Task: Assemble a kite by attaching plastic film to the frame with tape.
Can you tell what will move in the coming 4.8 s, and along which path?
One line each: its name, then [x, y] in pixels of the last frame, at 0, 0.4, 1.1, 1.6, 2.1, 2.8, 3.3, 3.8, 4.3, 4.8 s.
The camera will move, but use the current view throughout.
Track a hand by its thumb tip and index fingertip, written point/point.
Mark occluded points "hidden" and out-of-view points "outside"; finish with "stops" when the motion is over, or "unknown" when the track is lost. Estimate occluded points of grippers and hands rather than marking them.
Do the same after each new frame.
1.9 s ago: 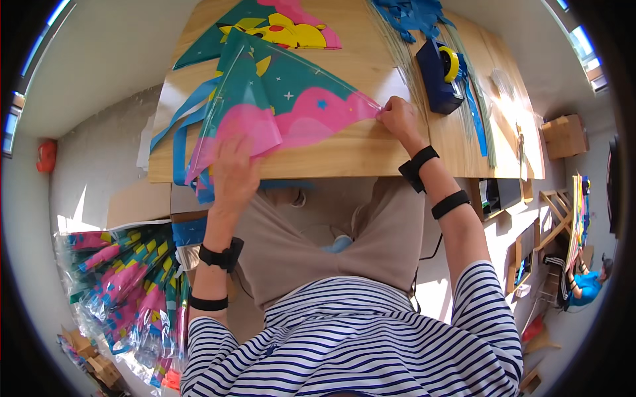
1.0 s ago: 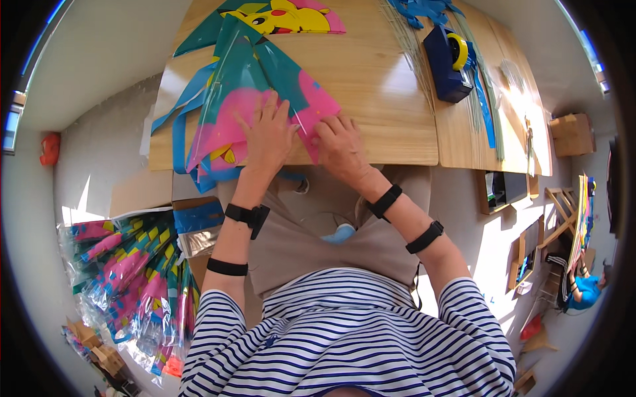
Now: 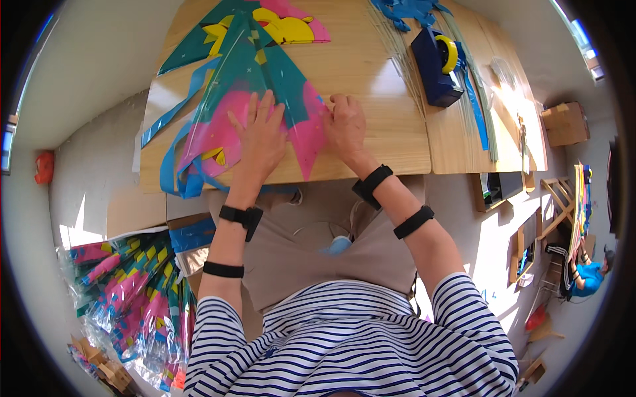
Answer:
narrow blue plastic ribbon: hidden hidden hidden hidden hidden [400, 7] [401, 8] outside outside outside
left hand: [284, 131]/[280, 107] [304, 155]/[296, 131] [307, 168]/[295, 141] stops
right hand: [324, 110]/[330, 104] [358, 93]/[364, 88] [394, 19]/[396, 11] [396, 13]/[398, 13] [402, 7]/[403, 9] [393, 13]/[400, 14] [397, 7]/[399, 11] outside outside outside

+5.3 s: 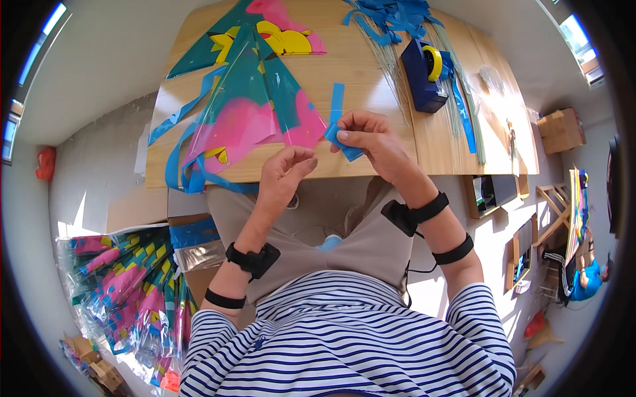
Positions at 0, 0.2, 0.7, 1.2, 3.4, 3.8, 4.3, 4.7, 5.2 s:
narrow blue plastic ribbon: [338, 129] [334, 166] [314, 205] [311, 221] [317, 183] [316, 184] [311, 177] stops
left hand: [313, 163]/[312, 154] [320, 176]/[327, 173] [287, 182]/[284, 178] [271, 169]/[267, 166] [309, 193]/[309, 166] [304, 189]/[307, 168] stops
right hand: [339, 133]/[336, 133] [336, 166]/[332, 164] [322, 221]/[323, 218] [326, 242]/[327, 240] [315, 191]/[318, 198] [368, 172]/[374, 172] [437, 79]/[439, 85] [442, 85]/[441, 88] [438, 94]/[438, 97]

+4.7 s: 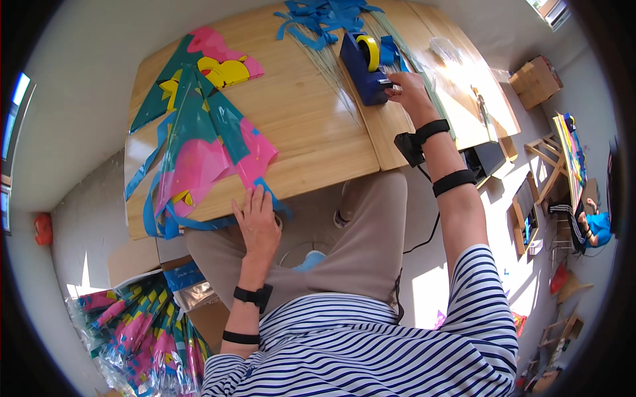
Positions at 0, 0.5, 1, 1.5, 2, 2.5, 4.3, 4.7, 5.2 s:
narrow blue plastic ribbon: [275, 199] [275, 201] [274, 201] [275, 201] [275, 201] [276, 195] [266, 183] stops
piece of clear tape: hidden [384, 83] [382, 91] [387, 97] [381, 93] [342, 101] [257, 173] [261, 176] [265, 177]
left hand: [269, 214]/[267, 193] [269, 214]/[267, 192] [269, 216]/[266, 192] [269, 216]/[266, 192] [271, 216]/[267, 193] [275, 212]/[270, 193] [282, 210]/[275, 194] stops
right hand: [387, 72]/[387, 75] [386, 82]/[388, 85] [388, 89]/[386, 90] [392, 94]/[389, 99] [384, 92]/[385, 93] [341, 100]/[342, 102] [263, 172]/[262, 170] [264, 164]/[264, 162] [263, 171]/[267, 161]

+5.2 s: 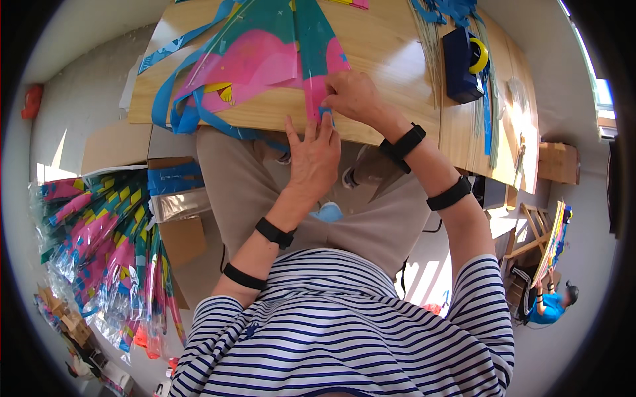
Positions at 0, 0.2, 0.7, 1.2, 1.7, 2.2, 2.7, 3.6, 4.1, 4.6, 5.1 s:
teal and pink Pikachu kite with blue tails: [273, 45] [274, 43] [273, 44] [274, 43] [274, 42] [276, 38] [277, 36] [291, 50] [294, 46] [292, 39] [294, 39]
narrow blue plastic ribbon: [326, 114] [325, 111] [324, 113] [325, 116] [326, 129] [326, 124] [326, 134] [334, 137] [339, 139] [346, 132] [349, 133]
left hand: [329, 151]/[331, 132] [328, 151]/[330, 132] [329, 154]/[329, 126] [327, 157]/[331, 129] [320, 157]/[320, 135] [223, 96]/[213, 76] [209, 77]/[204, 72] [264, 91]/[264, 75] [291, 125]/[287, 103] [290, 111]/[285, 85] [336, 108]/[334, 82]
right hand: [325, 100]/[335, 93] [323, 97]/[334, 92] [322, 104]/[333, 96] [323, 109]/[333, 99] [321, 108]/[334, 98] [325, 91]/[337, 87] [318, 88]/[322, 82] [321, 129]/[327, 120] [342, 106]/[343, 110] [355, 99]/[353, 98] [339, 92]/[340, 97]

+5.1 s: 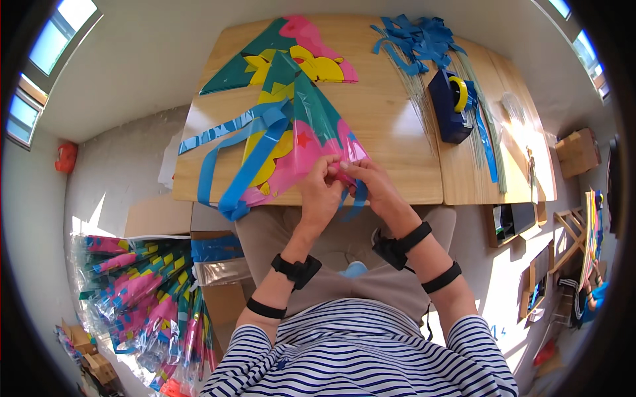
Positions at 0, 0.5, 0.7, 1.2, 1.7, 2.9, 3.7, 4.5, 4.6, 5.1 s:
teal and pink Pikachu kite with blue tails: [300, 127] [315, 112] [333, 96] [331, 98] [335, 119] [320, 129] [320, 129] [323, 128] [320, 131] [315, 130]
narrow blue plastic ribbon: [358, 198] [414, 159] [427, 131] [409, 112] [422, 143] [419, 92] [397, 79] [379, 49] [353, 54] [350, 53]
left hand: [343, 179]/[338, 157] [273, 182]/[262, 160] [284, 208]/[274, 187] [326, 163]/[315, 134] [340, 183]/[328, 153] [324, 187]/[313, 163] stops
right hand: [343, 165]/[346, 169] [408, 102]/[407, 102] [417, 52]/[417, 51] [385, 16]/[382, 10] [348, 31]/[342, 17] [432, 149]/[446, 153] [422, 101]/[420, 67] [378, 24]/[377, 20] [341, 5]/[336, 0] [365, 175]/[362, 159]

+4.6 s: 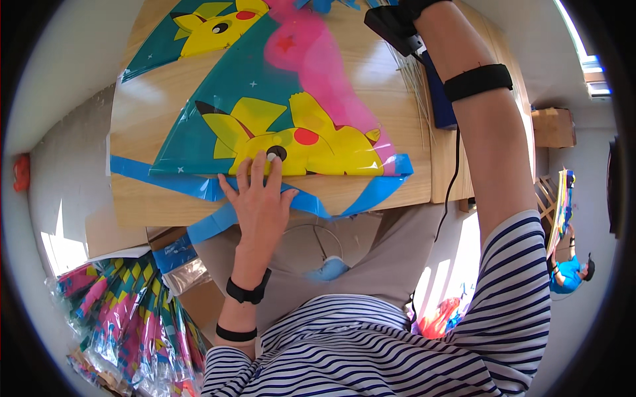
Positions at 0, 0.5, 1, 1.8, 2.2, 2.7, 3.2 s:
teal and pink Pikachu kite with blue tails: [278, 114] [272, 116] [272, 115] [324, 176] [298, 135] [299, 122] [285, 121]
narrow blue plastic ribbon: [323, 4] outside stops
left hand: [290, 192]/[276, 162] [293, 187]/[278, 156] [289, 198]/[291, 190] [437, 251]/[437, 236] [352, 183]/[345, 152] [304, 183]/[299, 152] [295, 187]/[291, 157]
right hand: outside [342, 175]/[338, 154] [338, 186]/[340, 162] [405, 210]/[429, 179] [474, 191]/[459, 173] [514, 193]/[496, 174] [537, 191]/[523, 186]

